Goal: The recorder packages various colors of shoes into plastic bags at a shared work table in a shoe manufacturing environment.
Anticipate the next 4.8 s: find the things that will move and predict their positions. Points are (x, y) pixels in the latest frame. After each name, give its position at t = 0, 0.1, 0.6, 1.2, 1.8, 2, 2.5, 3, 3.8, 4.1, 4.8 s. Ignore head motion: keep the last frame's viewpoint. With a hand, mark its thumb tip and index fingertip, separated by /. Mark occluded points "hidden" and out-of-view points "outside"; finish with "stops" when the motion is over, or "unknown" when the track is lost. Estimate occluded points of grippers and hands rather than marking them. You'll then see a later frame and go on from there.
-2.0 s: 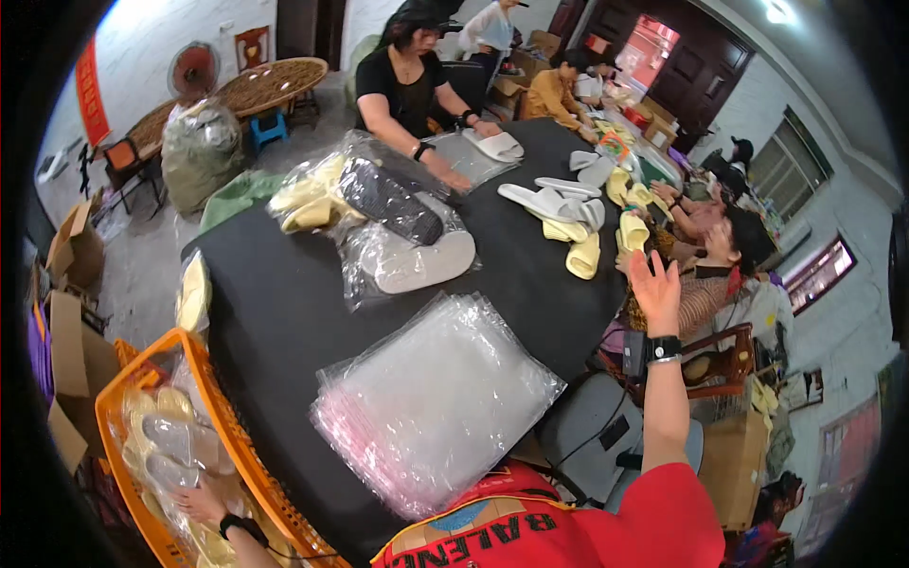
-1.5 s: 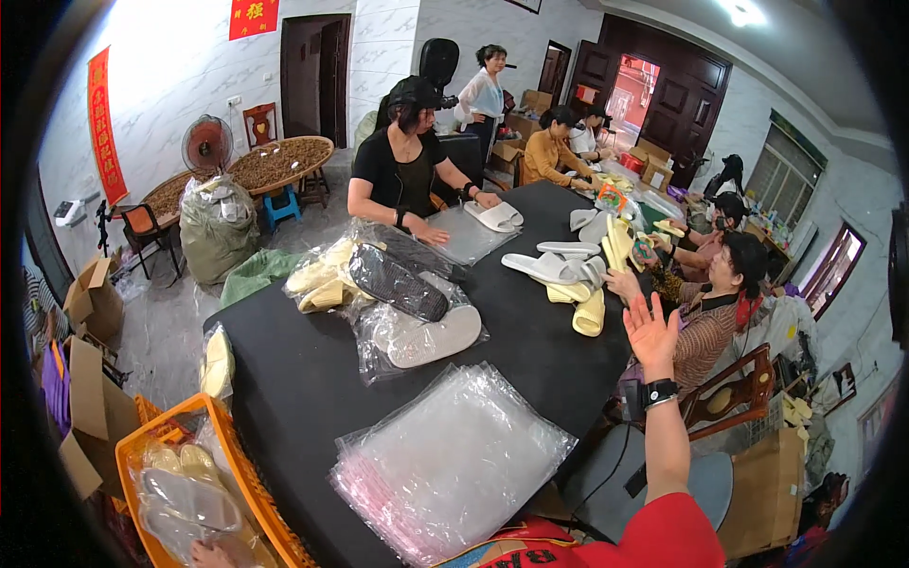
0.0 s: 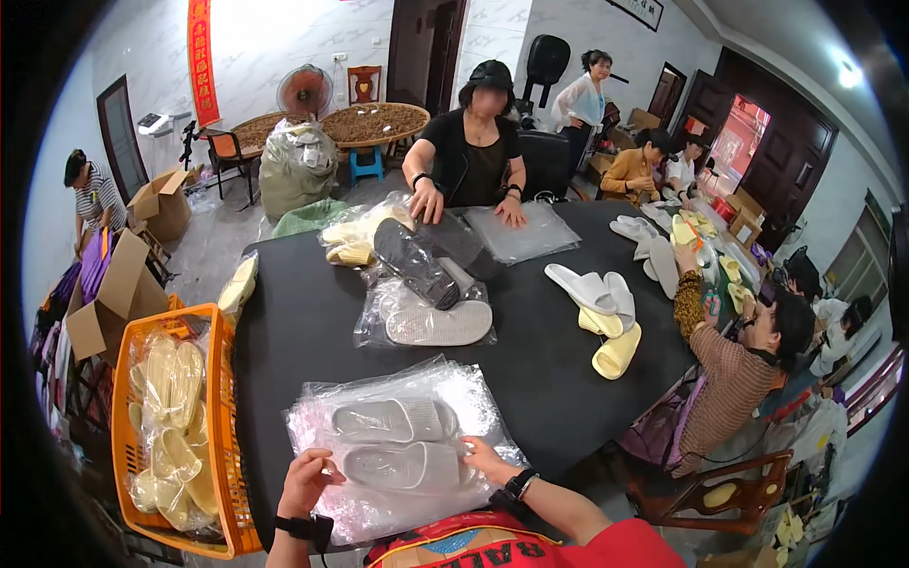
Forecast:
pair of gray slippers: (398, 443) (396, 447) (407, 442) (402, 445) (395, 465) (382, 474) (259, 430) (408, 455) (358, 456) (407, 420) (280, 392)
left hand: (325, 466)/(329, 453) (344, 487)/(353, 478) (399, 462)/(395, 433) (396, 460)/(393, 456) (382, 478)/(386, 471) (375, 480)/(378, 472) (244, 443)/(239, 427) (404, 459)/(403, 452) (354, 465)/(353, 457) (404, 428)/(403, 420) (276, 401)/(274, 395)
right hand: (460, 458)/(460, 438) (461, 461)/(458, 444) (465, 450)/(464, 433) (476, 447)/(481, 455) (447, 394)/(439, 401) (466, 396)/(462, 405) (474, 394)/(479, 394) (456, 388)/(454, 399) (470, 472)/(462, 459) (468, 463)/(466, 453) (457, 472)/(462, 442)

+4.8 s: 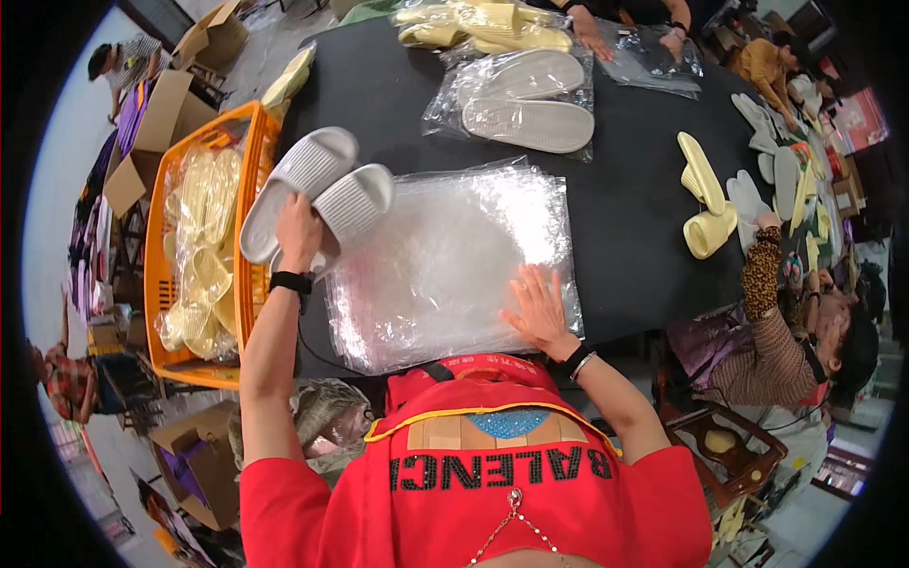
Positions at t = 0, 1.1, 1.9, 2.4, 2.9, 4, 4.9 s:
pair of gray slippers: (320, 199) (454, 249) (724, 170) stops
pair of yellow slippers: (196, 305) (196, 305) (196, 305) (196, 305) (215, 304) (361, 265) (429, 262)
clear plastic bag: hidden hidden hidden (186, 322) (215, 306) (357, 274) (427, 271)
left hand: (311, 210)/(310, 204) (450, 283)/(460, 267) (442, 317)/(446, 292) (230, 291)/(231, 286) (206, 338)/(191, 343) (376, 373)/(389, 362) (336, 267)/(346, 263)
right hand: (504, 314)/(520, 279) (524, 308)/(529, 250) (582, 243)/(584, 221) (486, 336)/(474, 312) (489, 324)/(483, 304) (470, 286)/(453, 271) (544, 279)/(551, 264)

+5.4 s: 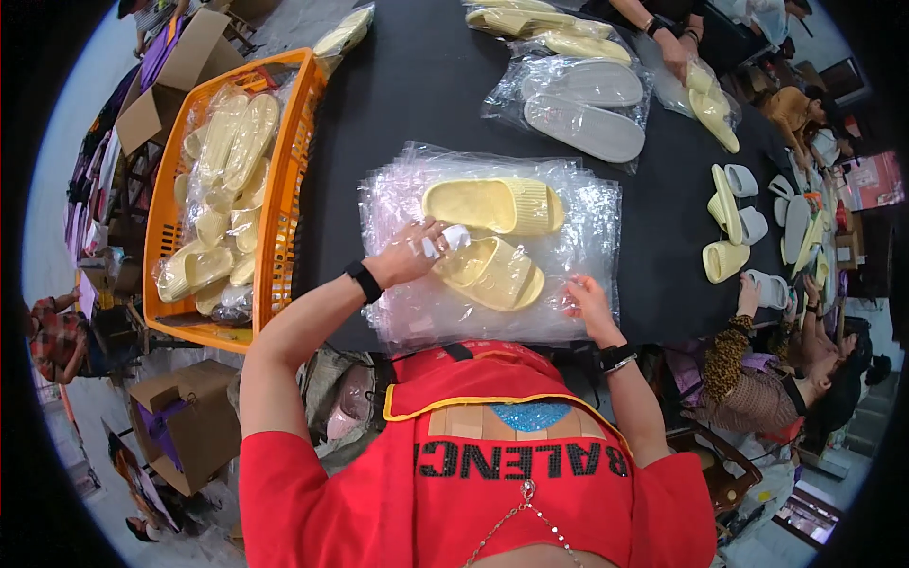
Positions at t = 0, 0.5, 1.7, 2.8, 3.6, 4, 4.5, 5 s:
pair of yellow slippers: (486, 239) (484, 241) (453, 187) (445, 255) (521, 274) (696, 203) (690, 197) (690, 197)
left hand: (441, 246)/(457, 230) (487, 248)/(497, 235) (443, 206)/(458, 178) (446, 261)/(456, 248) (537, 300)/(548, 280) (434, 320)/(438, 282) (399, 278)/(369, 256) (279, 218)/(278, 198)
right hand: (571, 283)/(570, 276) (567, 285)/(562, 284) (589, 310)/(581, 315) (578, 309)/(577, 301) (585, 314)/(588, 278) (732, 262)/(753, 258) (555, 297)/(581, 271) (535, 310)/(574, 268)

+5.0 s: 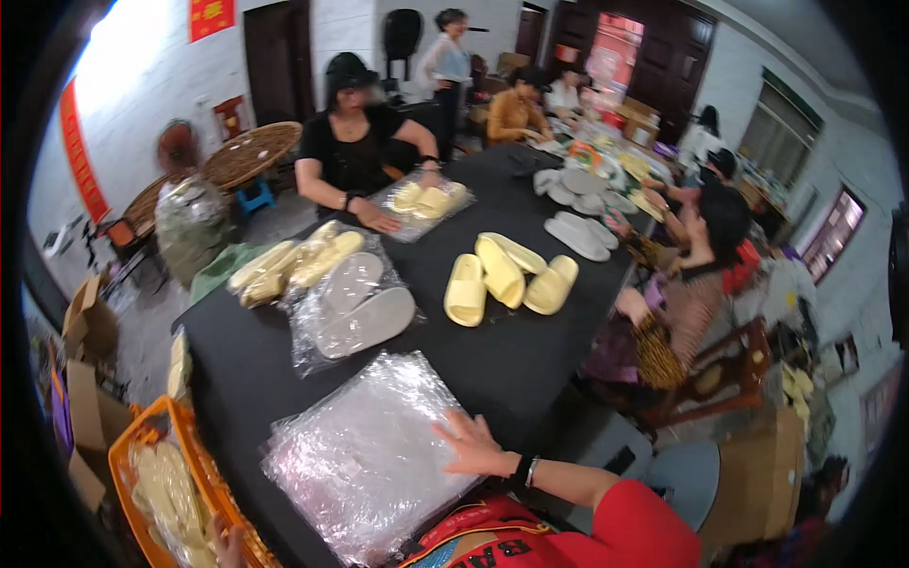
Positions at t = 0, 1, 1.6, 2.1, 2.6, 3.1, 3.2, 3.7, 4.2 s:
pair of yellow slippers: (166, 490) (166, 490) (166, 490) (168, 489) (166, 515) (268, 424) (297, 417) (385, 469) (384, 466)
clear plastic bag: (166, 490) (166, 490) (166, 490) (168, 489) (151, 504) (256, 420) (290, 419) (385, 469) (385, 470)
left hand: (236, 534)/(226, 521) (230, 536)/(224, 528) (209, 536)/(198, 530) (188, 538)/(187, 535) (140, 510)/(133, 498) (216, 428)/(215, 417) (304, 459)/(314, 450) (401, 533)/(404, 518) (369, 544)/(369, 520)
right hand: (446, 469)/(439, 422) (423, 501)/(418, 481) (440, 496)/(439, 468) (425, 504)/(422, 480) (425, 505)/(419, 482) (408, 446)/(397, 446) (413, 418)/(398, 430) (424, 422)/(423, 429) (431, 423)/(428, 428)

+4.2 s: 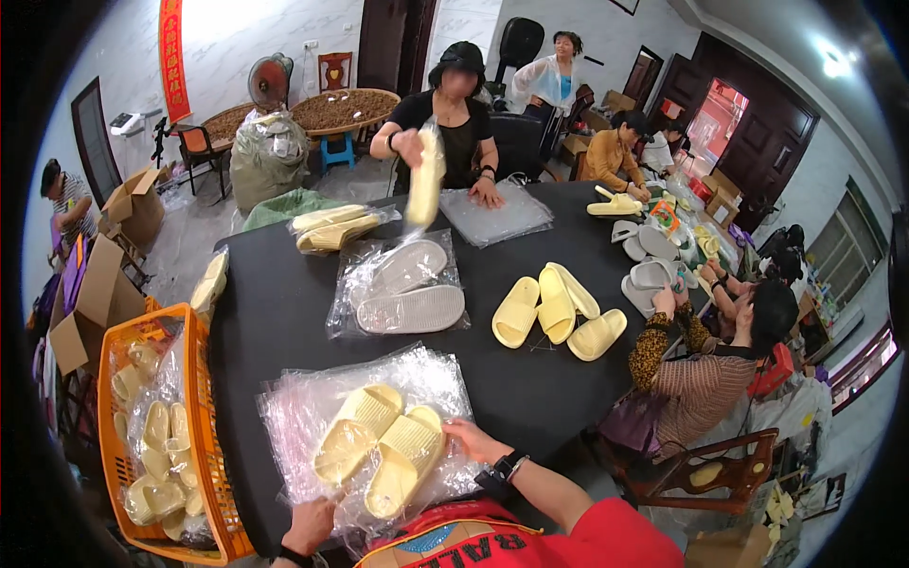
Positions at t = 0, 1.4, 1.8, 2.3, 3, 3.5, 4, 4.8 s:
pair of yellow slippers: (381, 447) (369, 454) (330, 466) (231, 417) (304, 392) (357, 458) (331, 424) (351, 421)
clear plastic bag: (381, 452) (373, 444) (384, 441) (381, 440) (383, 434) (375, 433) stops
left hand: (332, 513)/(342, 491) (366, 470)/(368, 452) (327, 474)/(328, 465) (236, 427)/(224, 407) (314, 395)/(310, 387) (356, 466)/(355, 456) (329, 436)/(329, 418) (355, 435)/(359, 411)
right hand: (442, 423)/(436, 427) (453, 437)/(453, 434) (478, 417)/(478, 417) (466, 457)/(461, 439) (463, 462)/(459, 441) (425, 499)/(411, 459) (419, 451)/(413, 421) (417, 433)/(419, 389)

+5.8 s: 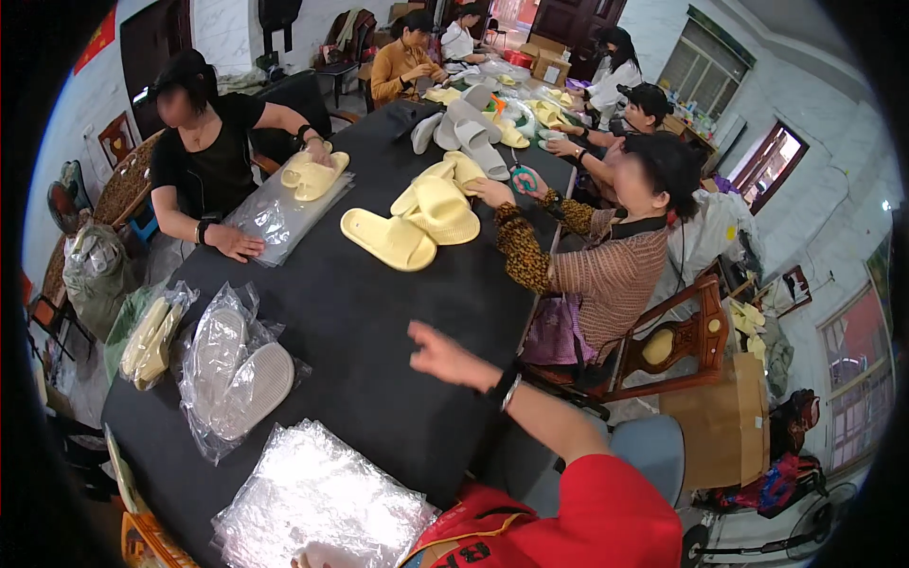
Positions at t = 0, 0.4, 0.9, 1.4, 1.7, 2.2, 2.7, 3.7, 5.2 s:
clear plastic bag: (320, 504) (320, 504) (325, 511) (342, 482) (348, 478) (353, 448) stops
stack of clear plastic bags: (320, 507) (320, 507) (325, 513) (342, 485) (348, 481) (353, 452) stops
left hand: (324, 565)/(302, 558) outside outside (328, 562)/(313, 563) (330, 558)/(319, 556) (320, 564)/(304, 559) outside unknown
right hand: (414, 360)/(415, 325) (374, 493)/(366, 451) (376, 510)/(368, 470) (395, 454)/(382, 422) (405, 448)/(391, 412) (412, 525)/(375, 499) (406, 515)/(380, 489) (411, 516)/(381, 489) (402, 533)/(370, 507)

